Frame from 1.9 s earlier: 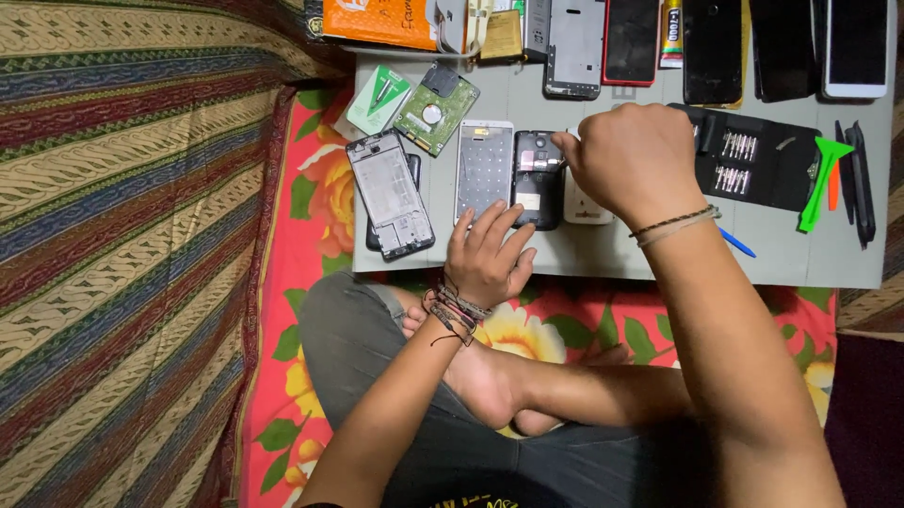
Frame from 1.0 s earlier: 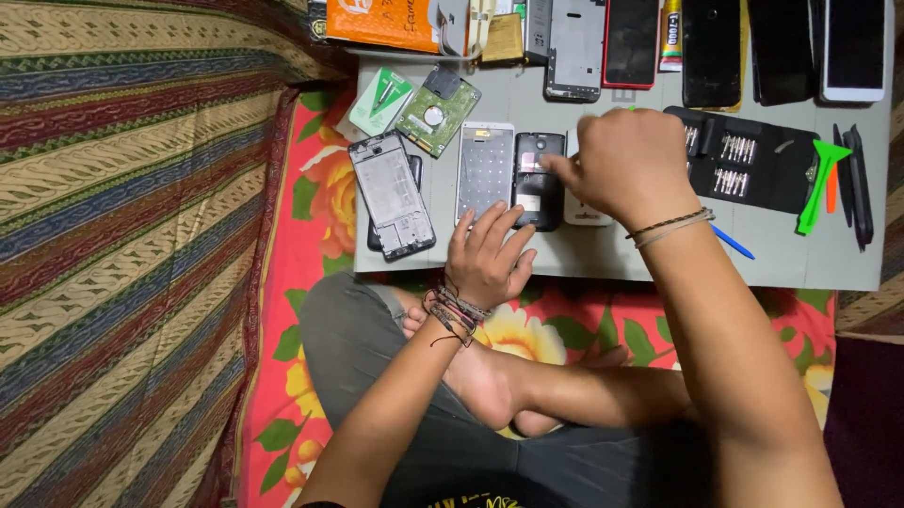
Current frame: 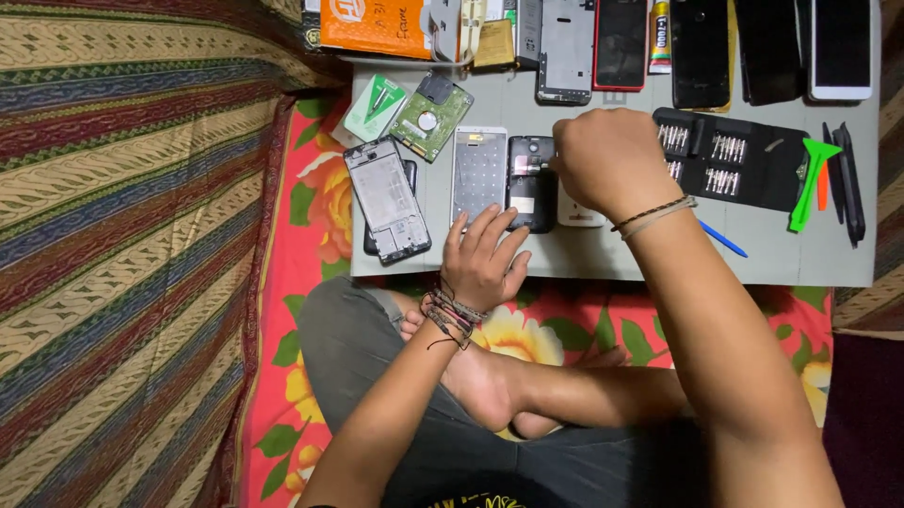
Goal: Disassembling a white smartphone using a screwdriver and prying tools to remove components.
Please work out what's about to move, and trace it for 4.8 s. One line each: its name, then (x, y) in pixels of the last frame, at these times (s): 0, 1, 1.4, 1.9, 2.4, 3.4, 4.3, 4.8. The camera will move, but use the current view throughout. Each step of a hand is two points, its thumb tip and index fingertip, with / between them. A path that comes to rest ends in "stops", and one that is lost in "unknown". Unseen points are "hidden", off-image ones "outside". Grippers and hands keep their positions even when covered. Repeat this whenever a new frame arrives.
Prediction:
gold precision screwdriver: (545, 164) (608, 236) (610, 243) (608, 242) (609, 242) (566, 323) (553, 326) (553, 330)
left hand: (530, 250)/(527, 225) (531, 249)/(527, 227) (535, 251)/(529, 228) (531, 252)/(527, 228) (529, 252)/(525, 229) (506, 305)/(521, 290) (499, 310)/(511, 300) (496, 309)/(504, 301)
right hand: (567, 153)/(580, 153) (603, 236)/(610, 234) (605, 241)/(614, 239) (602, 242)/(610, 239) (606, 243)/(613, 241) (572, 329)/(569, 317) (559, 333)/(554, 321) (557, 338)/(557, 327)

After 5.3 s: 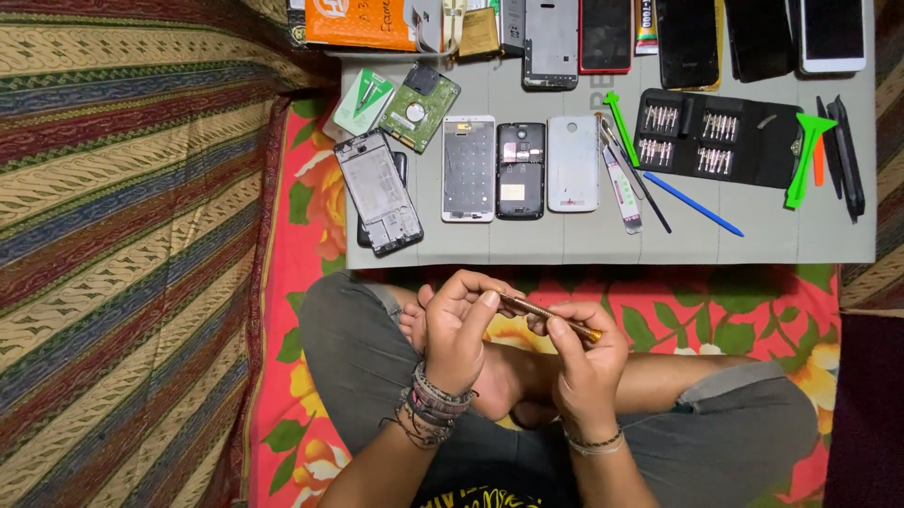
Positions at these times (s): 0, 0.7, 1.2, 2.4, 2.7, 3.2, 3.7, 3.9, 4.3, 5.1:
gold precision screwdriver: (549, 315) (538, 321) (552, 326) (558, 331) (558, 331) (553, 332) (553, 328) (554, 329) (553, 328) (563, 313)
left hand: (492, 298)/(498, 290) (484, 297)/(493, 295) (498, 304)/(507, 296) (496, 309)/(501, 296) (495, 310)/(503, 296) (494, 313)/(500, 299) (494, 312)/(500, 303) (493, 310)/(499, 304) (491, 310)/(496, 305) (499, 308)/(501, 312)

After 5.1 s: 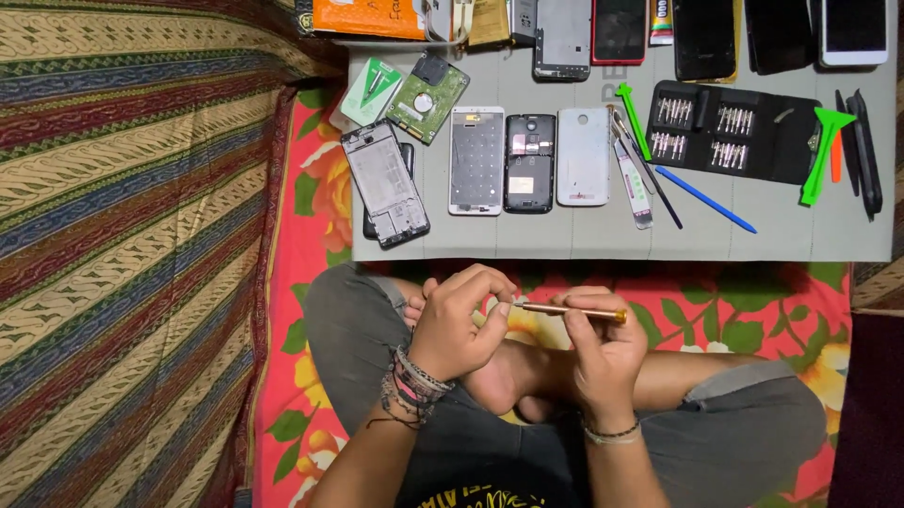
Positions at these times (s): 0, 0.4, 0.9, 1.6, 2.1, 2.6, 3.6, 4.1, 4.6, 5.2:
gold precision screwdriver: (569, 310) (566, 298) (608, 270) (540, 122) (531, 121) hidden hidden hidden hidden hidden
left hand: (505, 304)/(507, 308) (505, 302)/(509, 300) (504, 247)/(495, 222) (521, 211)/(517, 186) (519, 210)/(515, 187) (514, 213)/(512, 191) (514, 212)/(513, 185) (513, 215)/(511, 183) (509, 214)/(510, 181) (504, 215)/(512, 179)
right hand: (568, 312)/(571, 307) (572, 300)/(607, 270) (616, 268)/(650, 251) (531, 127)/(549, 88) (522, 129)/(527, 86) (508, 117)/(522, 119) (521, 123)/(534, 122) (522, 119)/(530, 111) (517, 124)/(538, 119) (522, 123)/(530, 125)

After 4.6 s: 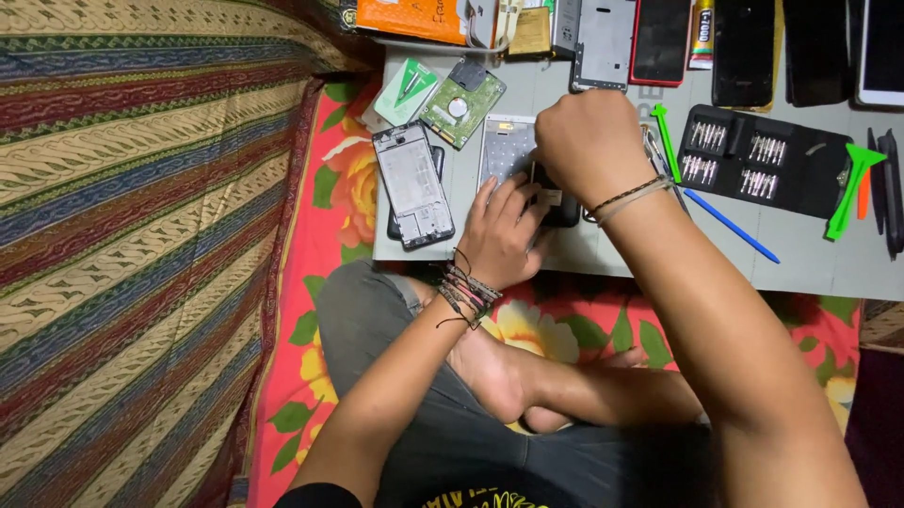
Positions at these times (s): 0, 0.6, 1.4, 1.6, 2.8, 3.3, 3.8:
gold precision screwdriver: hidden hidden (625, 237) (633, 233) (635, 246) (585, 283) (583, 295)
left hand: (538, 231)/(543, 198) (533, 232)/(544, 197) (550, 232)/(549, 209) (553, 232)/(552, 209) (555, 232)/(553, 210) (522, 281)/(517, 259) (518, 270)/(530, 252)
right hand: (552, 143)/(574, 139) (558, 143)/(565, 145) (623, 241)/(629, 231) (637, 244)/(637, 228) (635, 252)/(634, 236) (587, 291)/(587, 272) (595, 307)/(592, 286)

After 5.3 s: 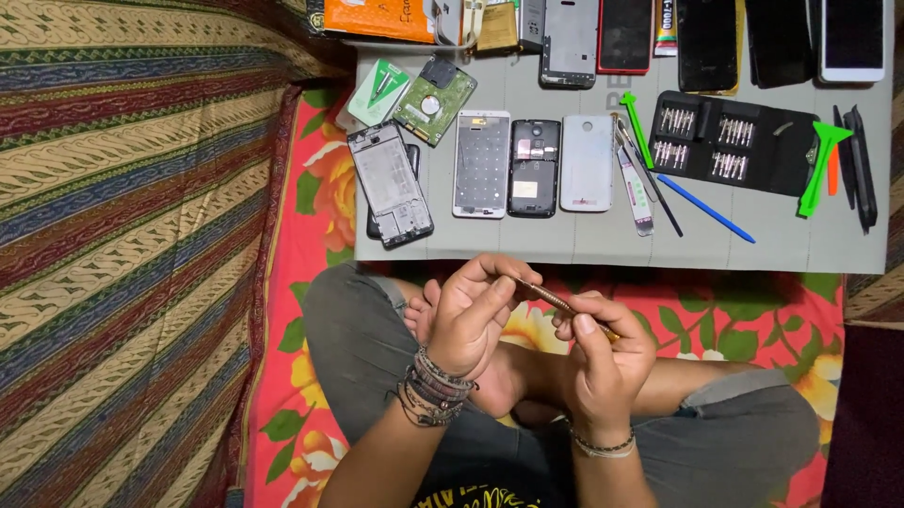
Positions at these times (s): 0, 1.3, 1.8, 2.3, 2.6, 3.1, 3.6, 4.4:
gold precision screwdriver: (565, 308) (555, 299) (557, 295) (600, 256) (607, 160) (576, 90) (548, 82) (522, 94)
left hand: (509, 284)/(516, 272) (499, 281)/(506, 282) (503, 283)/(508, 277) (521, 255)/(520, 244) (535, 213)/(529, 206) (541, 211)/(532, 176) stops
right hand: (581, 322)/(577, 305) (546, 311)/(556, 295) (553, 303)/(561, 294) (589, 260)/(599, 255) (596, 170)/(613, 155) (574, 103)/(591, 63) (550, 94)/(558, 42) (533, 94)/(518, 62)

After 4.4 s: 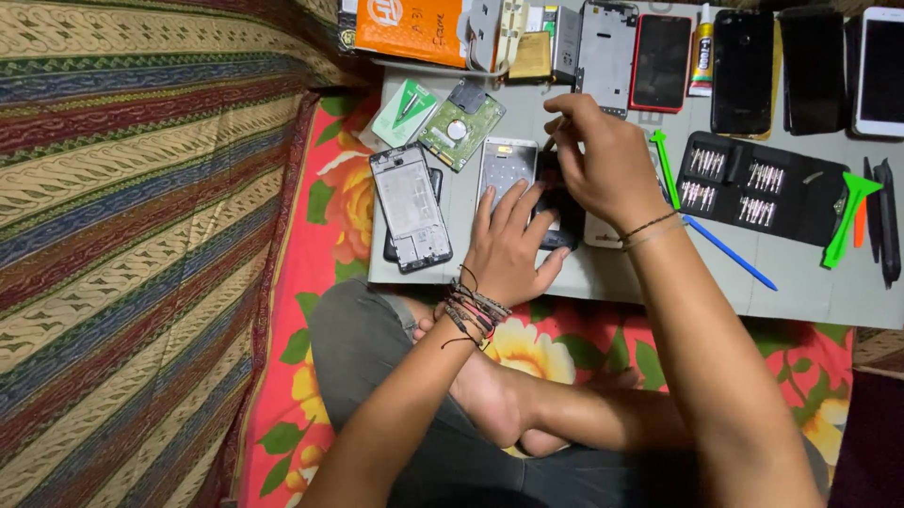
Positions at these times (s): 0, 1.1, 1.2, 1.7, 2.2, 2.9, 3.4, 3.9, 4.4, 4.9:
left hand: (562, 246)/(549, 215) (555, 252)/(551, 216) (553, 255)/(549, 217) (555, 256)/(549, 217) (557, 265)/(557, 215) (563, 255)/(549, 225) stops
right hand: (564, 134)/(553, 102) (560, 131)/(569, 129) (558, 131)/(572, 134) (553, 128)/(555, 134) (545, 130)/(545, 137) (572, 137)/(583, 138) (578, 131)/(582, 131) (572, 132)/(573, 136) (553, 137)/(581, 133) (583, 136)/(595, 139)

